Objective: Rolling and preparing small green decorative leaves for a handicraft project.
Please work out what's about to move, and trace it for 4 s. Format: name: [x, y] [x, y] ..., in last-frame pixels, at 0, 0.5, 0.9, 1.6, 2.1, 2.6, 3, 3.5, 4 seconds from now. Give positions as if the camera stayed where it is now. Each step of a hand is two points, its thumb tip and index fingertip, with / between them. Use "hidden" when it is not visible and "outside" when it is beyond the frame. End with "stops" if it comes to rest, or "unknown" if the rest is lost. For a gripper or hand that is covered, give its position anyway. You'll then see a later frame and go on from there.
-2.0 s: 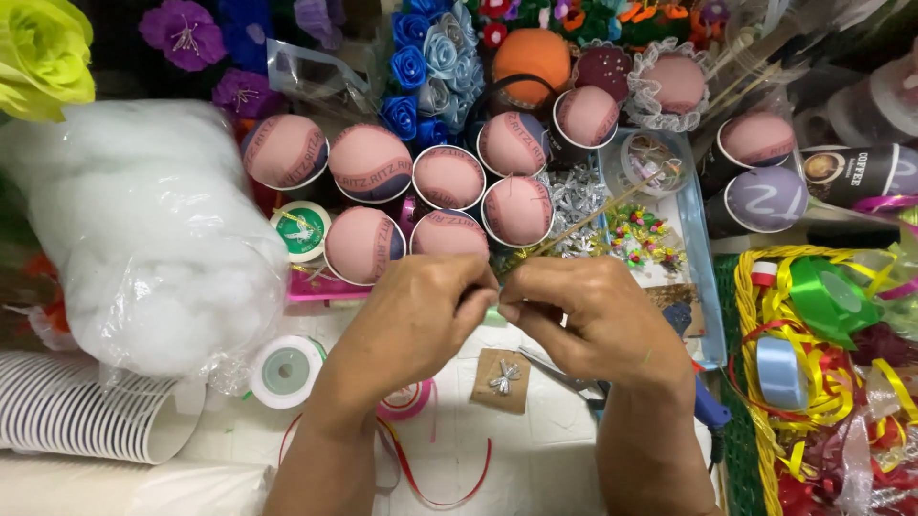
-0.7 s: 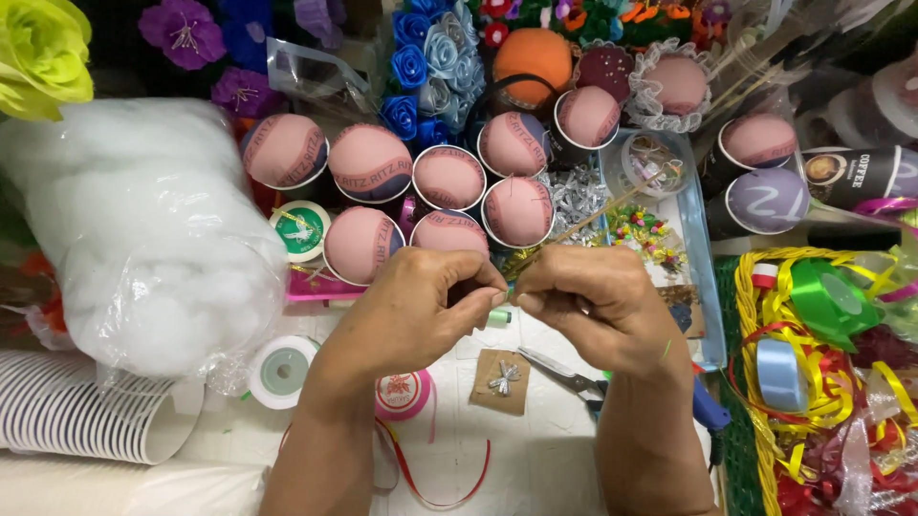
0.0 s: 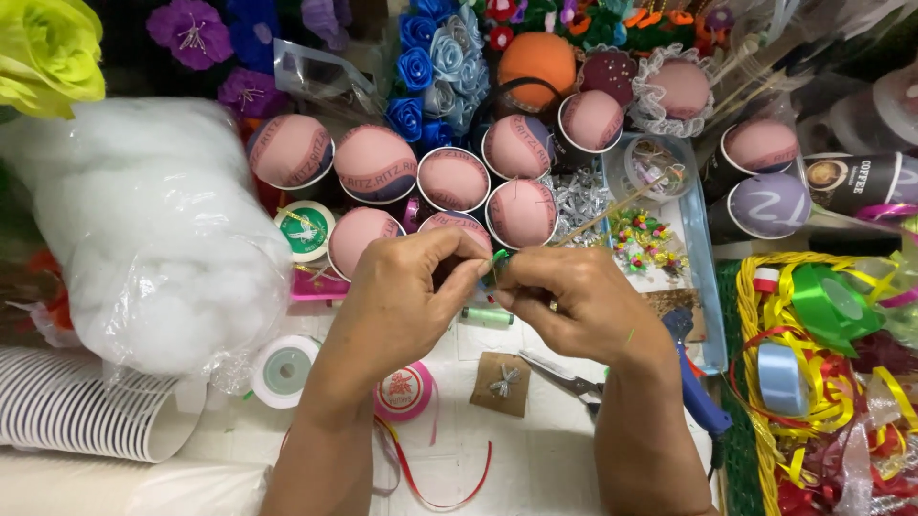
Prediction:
thin green ribbon: [499, 261] [514, 278] [506, 293] [490, 241] [494, 234] [500, 259] [512, 253] [517, 262] [520, 283]
left hand: [485, 260]/[494, 270] [500, 288]/[508, 291] [496, 317]/[501, 318] [476, 250]/[482, 249] [481, 247]/[487, 246] [492, 256]/[510, 244] [498, 258]/[516, 245] [513, 260]/[516, 245] [524, 292]/[518, 280]
right hand: [500, 292]/[507, 307] [507, 280]/[515, 298] [514, 292]/[522, 314] [482, 269]/[487, 288] [497, 271]/[514, 290] [503, 272]/[516, 294] [508, 269]/[488, 276] [498, 265]/[497, 287] [528, 274]/[529, 297]

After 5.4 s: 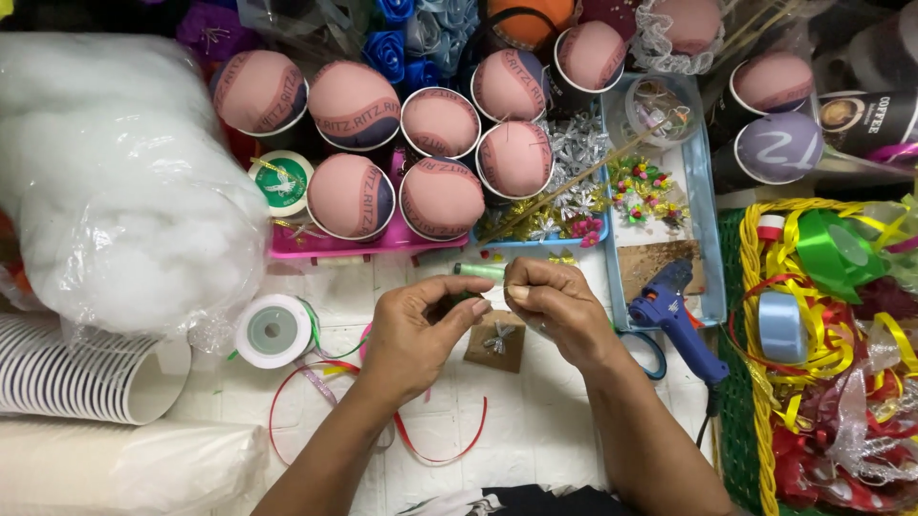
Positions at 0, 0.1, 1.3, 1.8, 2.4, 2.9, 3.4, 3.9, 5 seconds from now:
thin green ribbon: [462, 298] [461, 299] [492, 310] [488, 304] [488, 317] [479, 303] [478, 301] [479, 303] [474, 291]
left hand: [482, 302]/[490, 284] [479, 303]/[478, 285] [497, 316]/[496, 303] [495, 309]/[492, 293] [490, 319]/[495, 311] [478, 304]/[480, 299] [481, 306]/[482, 297] [476, 308]/[482, 298] [475, 294]/[478, 286]
right hand: [515, 295]/[519, 311] [518, 289]/[522, 305] [527, 268]/[526, 285] [528, 283]/[526, 300] [538, 268]/[537, 284] [552, 251]/[540, 253] [483, 300]/[486, 296] [488, 293]/[484, 296] [484, 290]/[476, 255]

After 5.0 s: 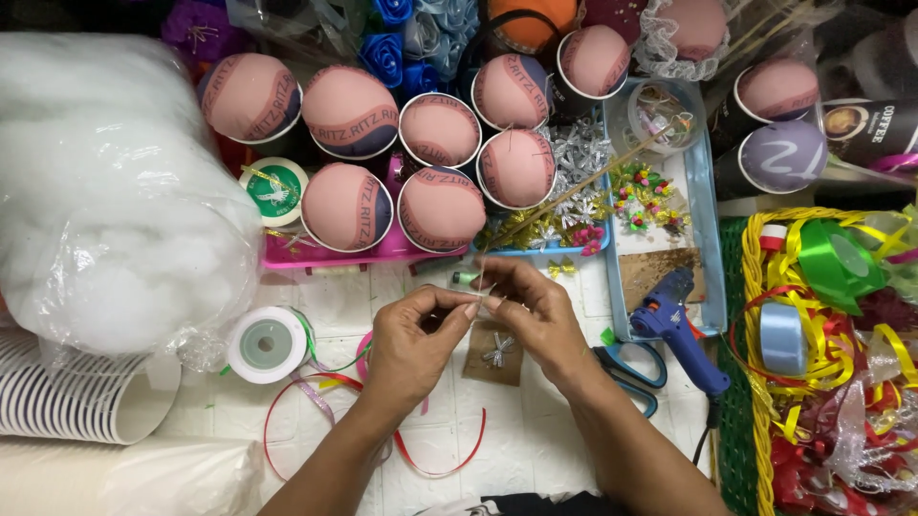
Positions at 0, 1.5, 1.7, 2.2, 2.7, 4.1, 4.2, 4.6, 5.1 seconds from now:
thin green ribbon: [473, 302] [470, 307] [469, 300] [473, 308] [476, 309] [461, 291] [456, 289] [459, 293] [480, 329]
left hand: [474, 307]/[477, 298] [468, 312]/[470, 309] [469, 307]/[472, 296] [472, 310]/[477, 304] [469, 315]/[479, 308] [460, 297]/[466, 291] [453, 294]/[458, 287] [455, 294]/[464, 291] [473, 330]/[483, 327]
right hand: [484, 302]/[475, 264] [538, 272]/[532, 246] [527, 278]/[516, 282] [483, 303]/[476, 303] [488, 300]/[487, 305] [538, 260]/[527, 241] [556, 255]/[544, 229] [569, 281]/[552, 254] [518, 313]/[500, 277]

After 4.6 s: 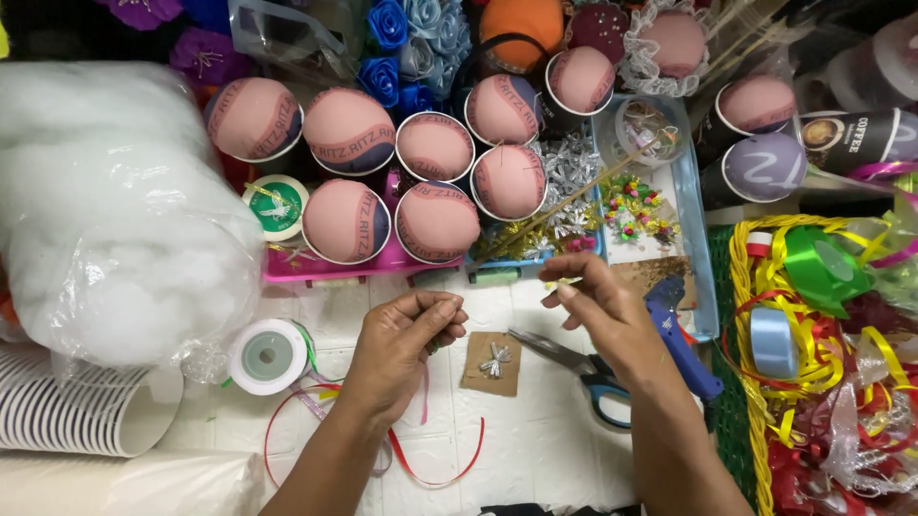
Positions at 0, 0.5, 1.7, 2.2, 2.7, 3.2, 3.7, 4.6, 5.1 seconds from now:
thin green ribbon: [456, 302] [477, 338] [457, 351] [470, 350] [436, 328] [471, 356] [464, 349] [460, 335] [460, 327]
left hand: [453, 303]/[461, 301] [470, 339]/[480, 335] [458, 340]/[470, 338] [467, 350]/[474, 354] [435, 323]/[445, 324] [468, 359]/[474, 359] [459, 350]/[462, 349] [454, 337]/[459, 336] [455, 334]/[457, 329]
right hand: [562, 289]/[545, 264] [513, 321]/[495, 285] [483, 334]/[479, 340] [502, 292]/[496, 304] [480, 320]/[465, 284] [473, 306]/[454, 292] [497, 293]/[486, 291] [484, 335]/[487, 341] [469, 324]/[468, 326]

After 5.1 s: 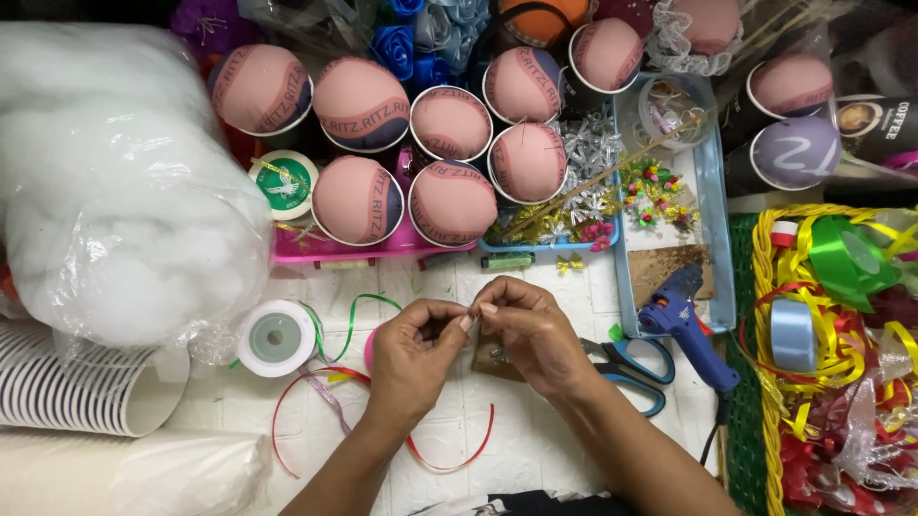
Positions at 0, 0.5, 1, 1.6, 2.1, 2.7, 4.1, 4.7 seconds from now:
left hand: [466, 321]/[468, 316] [470, 320]/[474, 316] [469, 322]/[476, 320] [473, 326]/[482, 306] [468, 320]/[472, 302] [475, 326]/[471, 297] [467, 318]/[473, 313] [466, 319]/[471, 315]
right hand: [480, 311]/[479, 313] [475, 305]/[477, 309] [475, 305]/[471, 305] [491, 300]/[490, 306] [494, 299]/[492, 307] [487, 300]/[489, 309] [480, 309]/[473, 297] [495, 303]/[492, 285]

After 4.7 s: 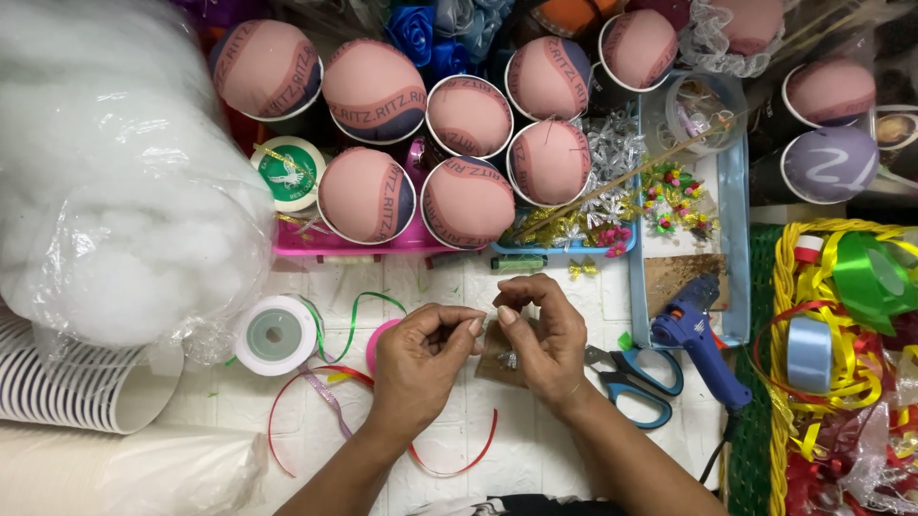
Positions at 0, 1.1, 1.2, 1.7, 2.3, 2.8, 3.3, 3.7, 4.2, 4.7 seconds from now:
thin green ribbon: [480, 318] [484, 323] [484, 324] [473, 315] [476, 310] [472, 313] [480, 329] [484, 333] [493, 333] [461, 308]
left hand: [475, 323]/[480, 320] [477, 330]/[489, 319] [477, 331]/[489, 321] [467, 318]/[476, 310] [469, 317]/[476, 307] [473, 321]/[459, 303] [481, 336]/[470, 312] [485, 337]/[470, 311] [492, 341]/[485, 319] [463, 313]/[456, 302]
right hand: [507, 309]/[504, 290] [514, 304]/[505, 306] [516, 303]/[509, 305] [512, 301]/[513, 308] [498, 311]/[497, 309] [491, 311]/[490, 311] [508, 316]/[500, 307] [504, 324]/[498, 316] [509, 314]/[505, 307] [513, 318]/[514, 326]

